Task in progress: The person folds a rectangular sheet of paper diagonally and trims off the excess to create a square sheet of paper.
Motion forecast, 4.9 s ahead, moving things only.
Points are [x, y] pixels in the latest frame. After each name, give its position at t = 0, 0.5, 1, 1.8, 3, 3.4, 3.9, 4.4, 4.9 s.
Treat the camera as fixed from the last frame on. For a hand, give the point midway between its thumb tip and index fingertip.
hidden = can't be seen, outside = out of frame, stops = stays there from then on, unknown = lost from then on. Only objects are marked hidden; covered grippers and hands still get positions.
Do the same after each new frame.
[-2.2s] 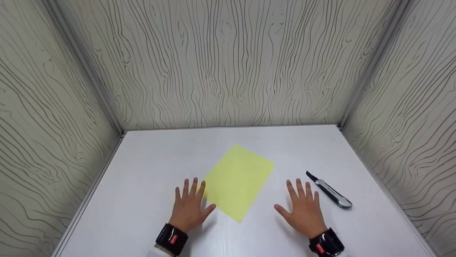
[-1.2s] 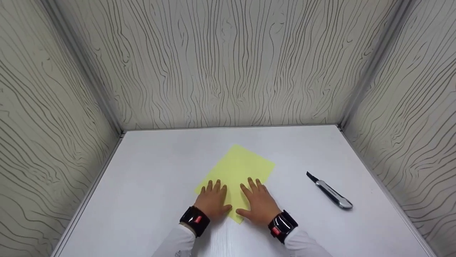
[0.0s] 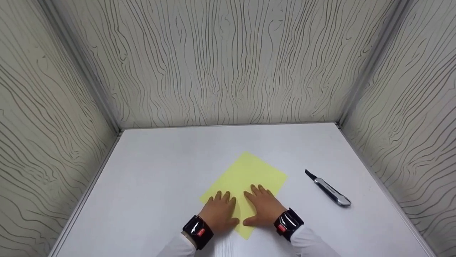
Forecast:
yellow sheet of paper: [245, 191] [245, 198] [243, 196] [245, 202] [245, 198] [244, 197] [243, 195] [243, 195] [241, 190]
left hand: [242, 215] [243, 216] [246, 218] [243, 216] [243, 214] [239, 219] [234, 213] [233, 212] [230, 212]
right hand: [250, 214] [256, 223] [257, 216] [264, 221] [261, 223] [260, 220] [262, 216] [268, 216] [277, 208]

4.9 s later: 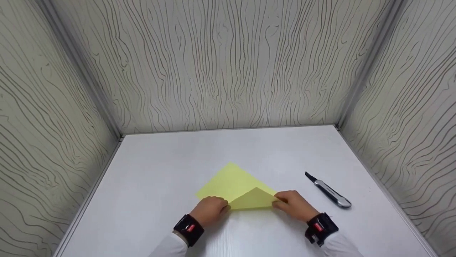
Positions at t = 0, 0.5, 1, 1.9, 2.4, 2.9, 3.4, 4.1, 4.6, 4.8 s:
left hand: [231, 215] [242, 202] [253, 211] [254, 214] [253, 213] [255, 215] stops
right hand: [277, 210] [280, 202] [280, 200] [261, 208] [260, 213] [260, 212] [268, 206] [270, 205] [263, 212] [264, 213]

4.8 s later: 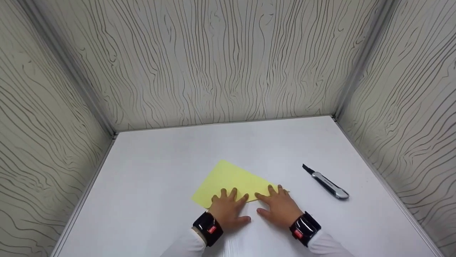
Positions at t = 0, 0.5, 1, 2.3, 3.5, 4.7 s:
left hand: [255, 212] [256, 213] [256, 215] [247, 203] [249, 197] [245, 201]
right hand: [262, 207] [261, 206] [261, 205] [260, 204] [259, 195] [257, 206]

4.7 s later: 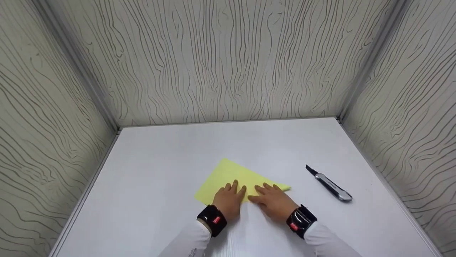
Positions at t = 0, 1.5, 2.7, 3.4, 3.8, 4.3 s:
left hand: [247, 200] [249, 207] [240, 228] [238, 224] stops
right hand: [259, 205] [284, 206] [283, 205] [290, 207] [289, 207] [291, 215]

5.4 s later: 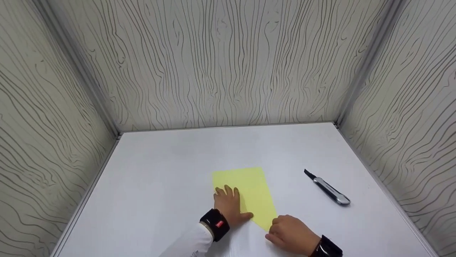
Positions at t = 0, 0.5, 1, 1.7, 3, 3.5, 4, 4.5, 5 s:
yellow sheet of paper: [246, 194] [250, 199] [250, 201] [251, 201] [241, 201] [251, 189] [251, 184] stops
left hand: [249, 207] [252, 211] [253, 213] [253, 213] [244, 203] [225, 180] [227, 183] [228, 183] [234, 185]
right hand: [274, 242] [265, 202] [264, 200] [264, 199] [259, 203] [270, 189] [274, 180] stops

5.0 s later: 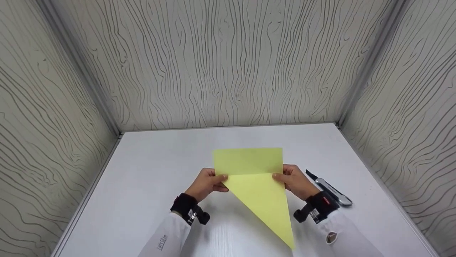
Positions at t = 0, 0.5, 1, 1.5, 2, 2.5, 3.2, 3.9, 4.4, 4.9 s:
yellow sheet of paper: [254, 183] [256, 185] [260, 187] [263, 193] [261, 195] [260, 200] [259, 205] stops
left hand: [236, 185] [233, 185] [232, 183] [231, 185] [235, 185] [236, 186] [248, 193] [250, 194] [252, 194] [254, 193]
right hand: [275, 180] [275, 179] [277, 179] [279, 182] [278, 180] [274, 187] [272, 192] [271, 195] [260, 194] [260, 193]

